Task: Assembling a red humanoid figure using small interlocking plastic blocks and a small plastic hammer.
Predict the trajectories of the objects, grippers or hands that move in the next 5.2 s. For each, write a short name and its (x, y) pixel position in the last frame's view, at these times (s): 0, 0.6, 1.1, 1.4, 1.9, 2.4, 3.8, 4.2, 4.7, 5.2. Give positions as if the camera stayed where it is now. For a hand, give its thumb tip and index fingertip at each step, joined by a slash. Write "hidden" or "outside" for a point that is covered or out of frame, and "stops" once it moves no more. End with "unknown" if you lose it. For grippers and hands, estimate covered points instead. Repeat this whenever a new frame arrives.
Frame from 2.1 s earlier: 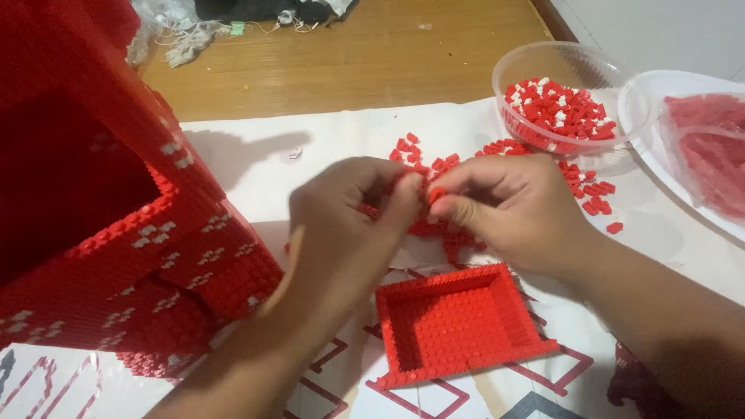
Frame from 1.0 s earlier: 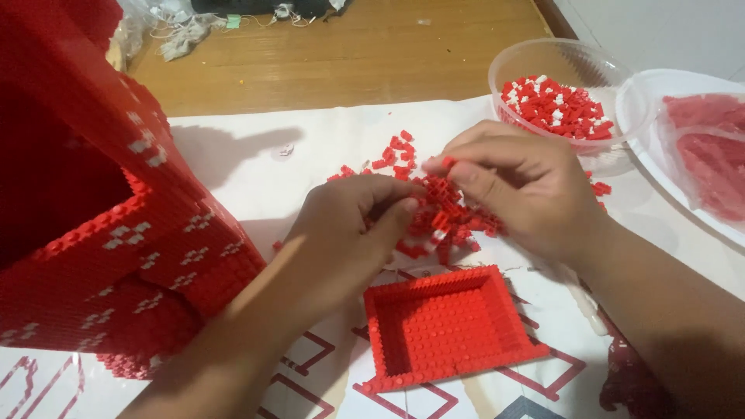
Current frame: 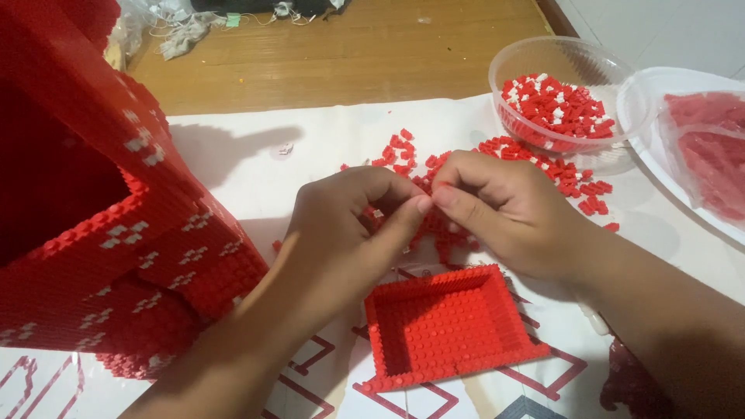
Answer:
small red block piece: (433, 194) (441, 205) (442, 227) hidden hidden hidden hidden hidden hidden hidden
small red and white block cluster: hidden hidden hidden (382, 211) (420, 186) (427, 169) (427, 187) (447, 225) hidden hidden
left hand: (423, 200)/(425, 219) (432, 205)/(435, 228) (381, 198)/(386, 186) (383, 221)/(364, 226) (404, 195)/(410, 185) (402, 186)/(425, 188) (416, 195)/(432, 175) (386, 183)/(396, 174) (407, 209)/(408, 153) (368, 151)/(406, 151)
right hand: (440, 192)/(447, 223) (454, 204)/(458, 229) (452, 226)/(434, 231) (441, 256)/(413, 243) (438, 203)/(427, 194) (446, 183)/(439, 190) (442, 195)/(440, 220) (451, 235)/(433, 260) (439, 218)/(444, 214) (447, 185)/(441, 197)

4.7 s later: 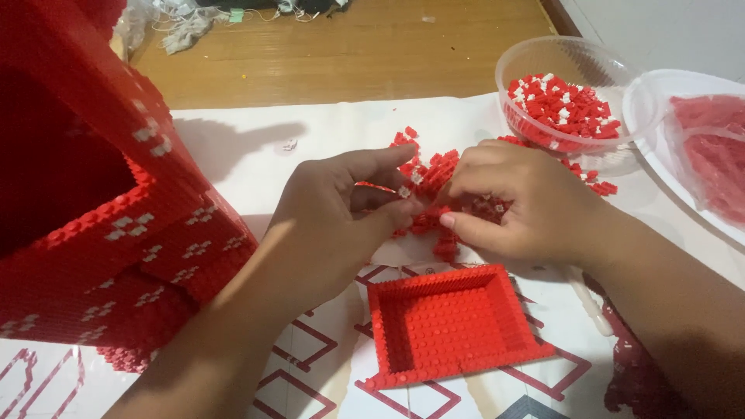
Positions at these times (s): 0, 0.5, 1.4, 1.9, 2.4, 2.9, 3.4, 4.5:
red block drawer: (449, 326) (449, 326) (449, 326) (453, 325) (454, 319) (450, 308) stops
small red block piece: hidden hidden hidden (460, 167) (528, 266) (524, 297) (467, 353) (468, 346)
left hand: (412, 207)/(414, 150) (374, 147)/(412, 148) (460, 292)/(461, 259) (445, 325)/(451, 278) (431, 394)/(462, 301) (421, 358)/(461, 244) (433, 369)/(457, 255) (430, 365)/(456, 257)
right hand: (444, 217)/(448, 213) (453, 183)/(447, 196) (446, 210)/(441, 207) (467, 174)/(464, 171) (527, 282)/(515, 227) (520, 318)/(528, 287) (473, 376)/(467, 357) (509, 352)/(474, 367)

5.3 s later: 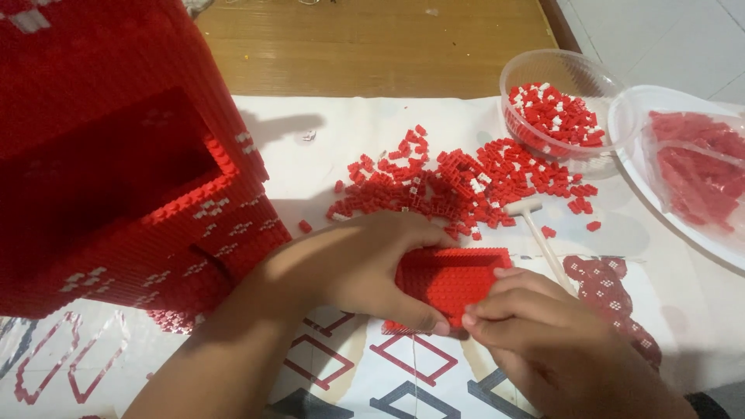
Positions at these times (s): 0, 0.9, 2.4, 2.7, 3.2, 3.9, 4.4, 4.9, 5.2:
small white plastic hammer: (542, 239) (542, 239) (656, 321) (603, 315) (617, 253) (555, 241) (558, 243) (563, 246) (568, 249)
small red block piece: hidden hidden hidden hidden hidden (452, 236) (461, 229) (459, 225) (521, 305)
left hand: (440, 329)/(457, 250) (454, 330)/(432, 278) (441, 365)/(477, 224) (440, 362)/(477, 226) (461, 303)/(454, 179) (400, 226)/(406, 228) (457, 328)/(456, 260) (401, 281)/(424, 274) (454, 310)/(461, 252)
right hand: (485, 336)/(473, 335) (554, 284)/(558, 276) outside/(607, 310) (614, 358)/(590, 351) (645, 338)/(614, 306) (581, 267)/(584, 239) (487, 235)/(469, 225) (471, 229)/(460, 226) (519, 314)/(519, 303)

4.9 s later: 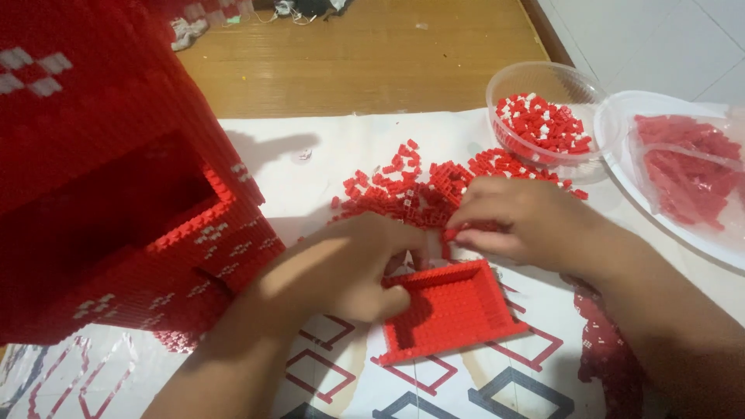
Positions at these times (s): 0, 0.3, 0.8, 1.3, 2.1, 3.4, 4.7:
small red block piece: (451, 235) (510, 311) (483, 336) (480, 333) (477, 333) (475, 334) hidden
left hand: (395, 292)/(417, 285) (445, 319)/(452, 261) (449, 357)/(473, 269) (448, 362)/(468, 252) (446, 356)/(469, 263) (446, 354)/(469, 264) (433, 348)/(463, 261)
right hand: (463, 238)/(452, 236) (510, 320)/(510, 309) (482, 350)/(486, 330) (484, 340)/(481, 327) (483, 341)/(481, 331) (500, 336)/(481, 337) (564, 272)/(570, 248)

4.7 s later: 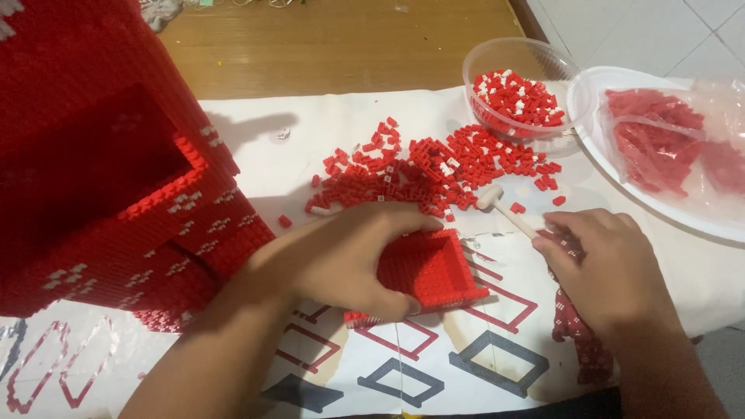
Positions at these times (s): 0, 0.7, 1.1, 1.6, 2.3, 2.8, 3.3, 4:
red block drawer: (413, 276) (413, 276) (414, 278) (415, 276) (415, 276) (425, 269) (436, 299) (487, 255)
small white plastic hammer: (520, 223) (506, 304) (540, 292) (596, 318) (554, 271) (533, 231) (498, 212) (498, 212)
left hand: (413, 311)/(442, 230) (420, 315)/(442, 234) (420, 314)/(442, 240) (424, 313)/(443, 238) (422, 313)/(442, 232) (421, 295)/(459, 203) (426, 304)/(465, 207) (458, 298)/(452, 218)
right hand: (540, 242)/(546, 219) (539, 321)/(524, 308) (607, 316)/(567, 306) (628, 417)/(559, 325) (617, 332)/(604, 324) (549, 250)/(550, 242) (465, 382)/(486, 239) (488, 309)/(528, 225)

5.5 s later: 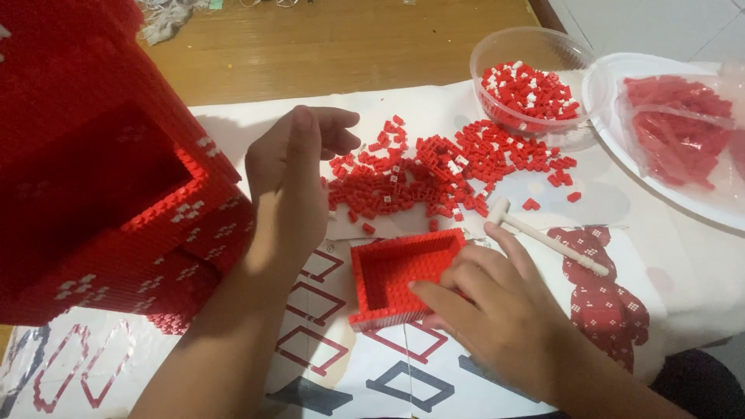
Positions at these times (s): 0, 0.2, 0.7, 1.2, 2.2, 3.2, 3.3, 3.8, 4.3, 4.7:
left hand: (300, 119)/(354, 121) (309, 120)/(361, 130) (357, 163)/(374, 145) (362, 187)/(363, 166) (392, 217)/(400, 195) (356, 163)/(371, 138) (359, 162)/(371, 136) (347, 166)/(371, 136) (366, 168)/(379, 146) (372, 159)/(382, 147)
right hand: (426, 308)/(420, 289) (436, 330)/(414, 262) (421, 176)/(406, 162) (429, 172)/(421, 159) (449, 170)/(436, 171) (447, 171)/(438, 157) (448, 171)/(438, 157) (453, 168)/(440, 163) (454, 161)/(449, 162) (452, 165)/(447, 165)

